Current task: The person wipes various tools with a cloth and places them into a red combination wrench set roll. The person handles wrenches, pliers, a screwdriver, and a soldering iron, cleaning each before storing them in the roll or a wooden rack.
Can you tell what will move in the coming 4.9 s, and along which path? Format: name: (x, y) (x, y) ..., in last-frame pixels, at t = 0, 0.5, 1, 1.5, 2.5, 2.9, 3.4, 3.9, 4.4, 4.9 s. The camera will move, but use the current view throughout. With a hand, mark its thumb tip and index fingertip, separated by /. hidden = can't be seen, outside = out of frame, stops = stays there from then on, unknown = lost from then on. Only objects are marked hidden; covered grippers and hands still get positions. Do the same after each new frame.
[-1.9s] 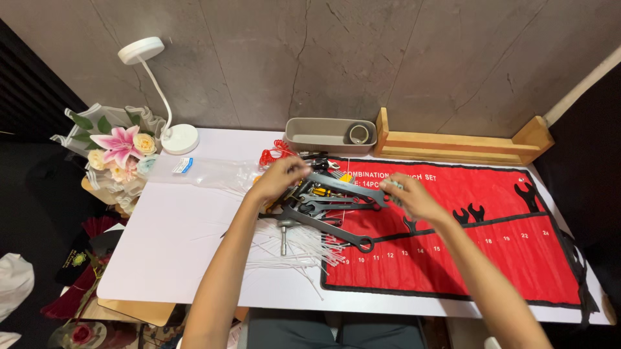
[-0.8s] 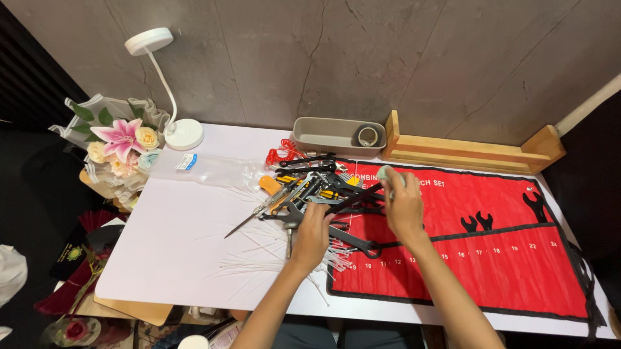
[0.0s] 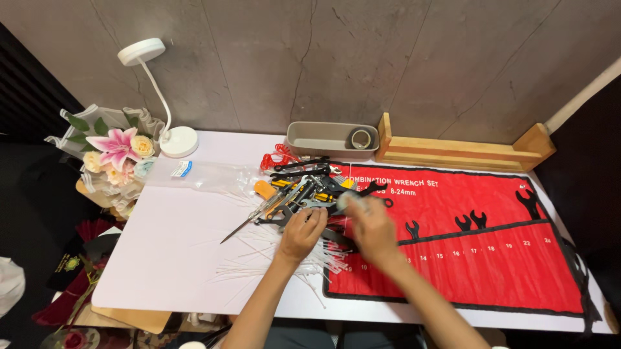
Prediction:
light green cloth: (344, 202) (343, 199) (346, 199) (353, 198) (378, 172) (352, 201) (346, 206) (344, 204) (348, 197) (397, 193)
large black combination wrench: (351, 198) (360, 189) (358, 189) (349, 198) (352, 200) (361, 193) (360, 195) (361, 193) (365, 194) (354, 196)
left hand: (319, 221)/(323, 208) (327, 207)/(323, 209) (330, 211)/(326, 229) (321, 211)/(314, 229) (330, 212)/(325, 231) (335, 213)/(331, 229) (340, 217)/(332, 210) (335, 217)/(329, 209) (337, 220)/(329, 218) (328, 220)/(321, 219)
right hand: (354, 215)/(349, 200) (349, 213)/(345, 198) (358, 212)/(347, 197) (362, 211)/(352, 199) (376, 186)/(380, 166) (356, 215)/(352, 196) (357, 222)/(346, 204) (356, 223)/(343, 204) (361, 217)/(347, 195) (403, 179)/(397, 172)

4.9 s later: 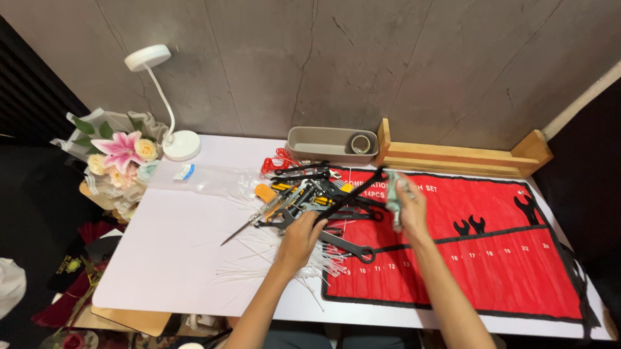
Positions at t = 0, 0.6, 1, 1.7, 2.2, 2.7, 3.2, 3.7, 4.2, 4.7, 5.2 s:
light green cloth: (393, 196) (370, 215) (364, 233) (407, 188) (345, 186) (320, 205) (310, 219) stops
large black combination wrench: (349, 198) (363, 194) (358, 195) (360, 189) (349, 184) (323, 178) (329, 173) (401, 176) (480, 171) (514, 174) (515, 182)
left hand: (324, 222)/(317, 220) (353, 219)/(333, 217) (375, 157)/(363, 163) (322, 189)/(323, 192) (314, 192)/(320, 199) (290, 190)/(299, 194) (294, 180)/(300, 184) (376, 167)/(377, 167) (463, 149)/(455, 142) (510, 146)/(505, 131) (506, 154)/(503, 139)
right hand: (398, 182)/(393, 175) (365, 194)/(360, 203) (354, 214)/(348, 216) (399, 177)/(401, 184) (355, 195)/(350, 180) (326, 216)/(322, 197) (354, 177)/(360, 171) (428, 187)/(423, 183) (491, 202)/(483, 199) (506, 212)/(502, 208) (510, 219)/(501, 203)

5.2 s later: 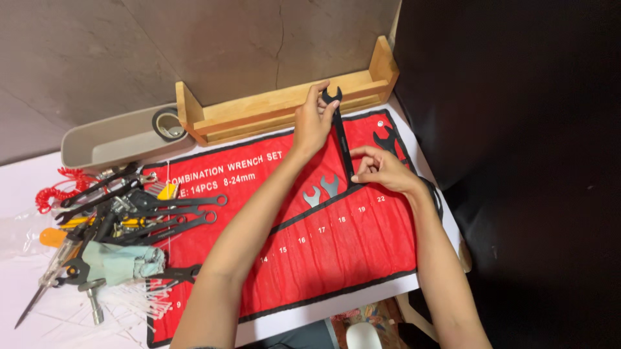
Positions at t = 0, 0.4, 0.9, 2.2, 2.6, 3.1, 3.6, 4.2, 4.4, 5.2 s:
light green cloth: (122, 262) (122, 262) (122, 262) (122, 262) (122, 262) (122, 262) (122, 262) (122, 262) (122, 262) (103, 226)
large black combination wrench: (342, 142) (348, 142) (349, 160) (339, 171) (339, 175) (338, 187) stops
medium black combination wrench: (180, 203) (180, 203) (180, 203) (180, 203) (180, 203) (180, 203) (163, 204) (137, 206) (94, 214) (152, 188)
left hand: (337, 100)/(328, 81) (345, 102)/(336, 81) (346, 133)/(335, 119) (332, 166)/(336, 159) (335, 177)/(333, 168) (315, 164)/(319, 158) (165, 174)/(169, 167) (72, 242)/(64, 225) (20, 254)/(29, 240) (90, 231)/(97, 221)
right hand: (355, 180)/(349, 159) (360, 169)/(347, 162) (359, 165)/(351, 157) (352, 161)/(345, 160) (355, 162)/(351, 166) (344, 159)/(338, 159) (196, 217)/(199, 206) (125, 224)/(130, 212) (67, 263)/(80, 232) (96, 254)/(65, 245)

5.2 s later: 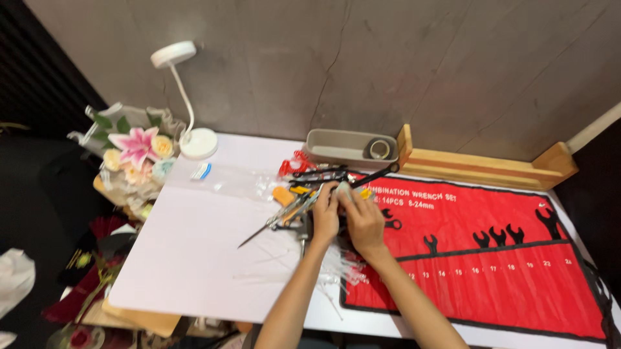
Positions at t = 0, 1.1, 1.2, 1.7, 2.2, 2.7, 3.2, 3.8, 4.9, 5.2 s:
light green cloth: (343, 191) (372, 179) (392, 177) (394, 198) (372, 203) (361, 214) (374, 214) (394, 197) (362, 206) (385, 188)
medium black combination wrench: (363, 181) (356, 185) (359, 187) (372, 195) (374, 182) (353, 187) (344, 176) (374, 194) (369, 184) (359, 180)
left hand: (336, 191)/(340, 186) (333, 190)/(338, 187) (334, 191)/(340, 188) (353, 203)/(357, 198) (361, 207)/(361, 199) (370, 160)/(365, 165) (333, 146)/(337, 153) (352, 194)/(350, 205) (355, 198)/(351, 197) (335, 197)/(339, 188)
right hand: (350, 205)/(344, 190) (377, 191)/(369, 174) (394, 181)/(400, 165) (406, 176)/(398, 179) (373, 187)/(366, 190) (353, 205)/(349, 205) (370, 201)/(368, 201) (417, 186)/(398, 184) (367, 196)/(361, 197) (381, 192)/(384, 180)

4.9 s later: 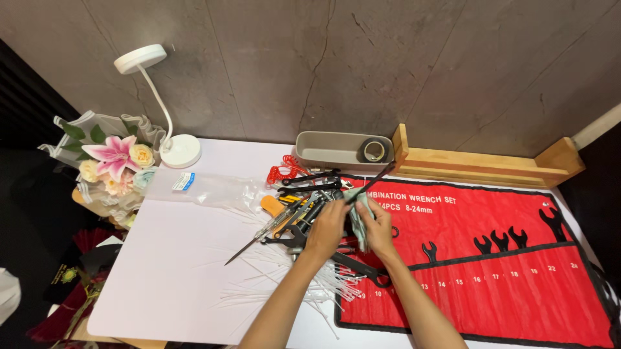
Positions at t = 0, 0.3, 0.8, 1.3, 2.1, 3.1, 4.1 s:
light green cloth: (357, 213) (380, 196) (373, 189) (396, 199) (381, 213) (363, 225) (359, 246)
medium black combination wrench: (364, 189) (352, 186) (351, 196) (363, 192) (362, 197) (367, 196) (344, 200)
left hand: (349, 210)/(345, 208) (328, 208)/(332, 198) (330, 214)/(338, 201) (333, 208)/(336, 201) (342, 208)/(344, 212) (349, 214)/(349, 213) (356, 178)/(350, 179)
right hand: (362, 204)/(355, 205) (377, 202)/(379, 188) (378, 205)/(374, 181) (396, 192)/(404, 177) (390, 194)/(382, 186) (376, 197)/(362, 196) (348, 213)/(342, 216)

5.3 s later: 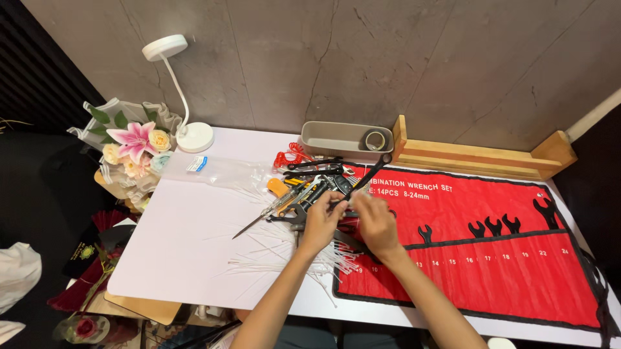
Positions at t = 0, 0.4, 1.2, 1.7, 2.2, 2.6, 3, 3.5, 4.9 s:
light green cloth: (355, 201) (356, 194) (375, 206) (330, 214) stops
medium black combination wrench: (361, 184) (357, 193) (328, 193) (342, 180) (416, 187) (442, 191) (444, 190) (421, 190) (444, 216)
left hand: (345, 203)/(344, 200) (336, 205)/(337, 199) (312, 205)/(311, 200) (320, 191)/(319, 188) (395, 174)/(391, 173) (436, 164)/(433, 163) (445, 163)/(445, 160) (423, 164)/(423, 161) (443, 203)/(440, 192)
right hand: (363, 202)/(358, 193) (363, 204)/(357, 195) (379, 182)/(380, 176) (391, 168)/(390, 160) (446, 201)/(442, 197) (454, 222)/(456, 221) (449, 220)/(446, 220) (425, 219)/(420, 215) (451, 208)/(451, 196)

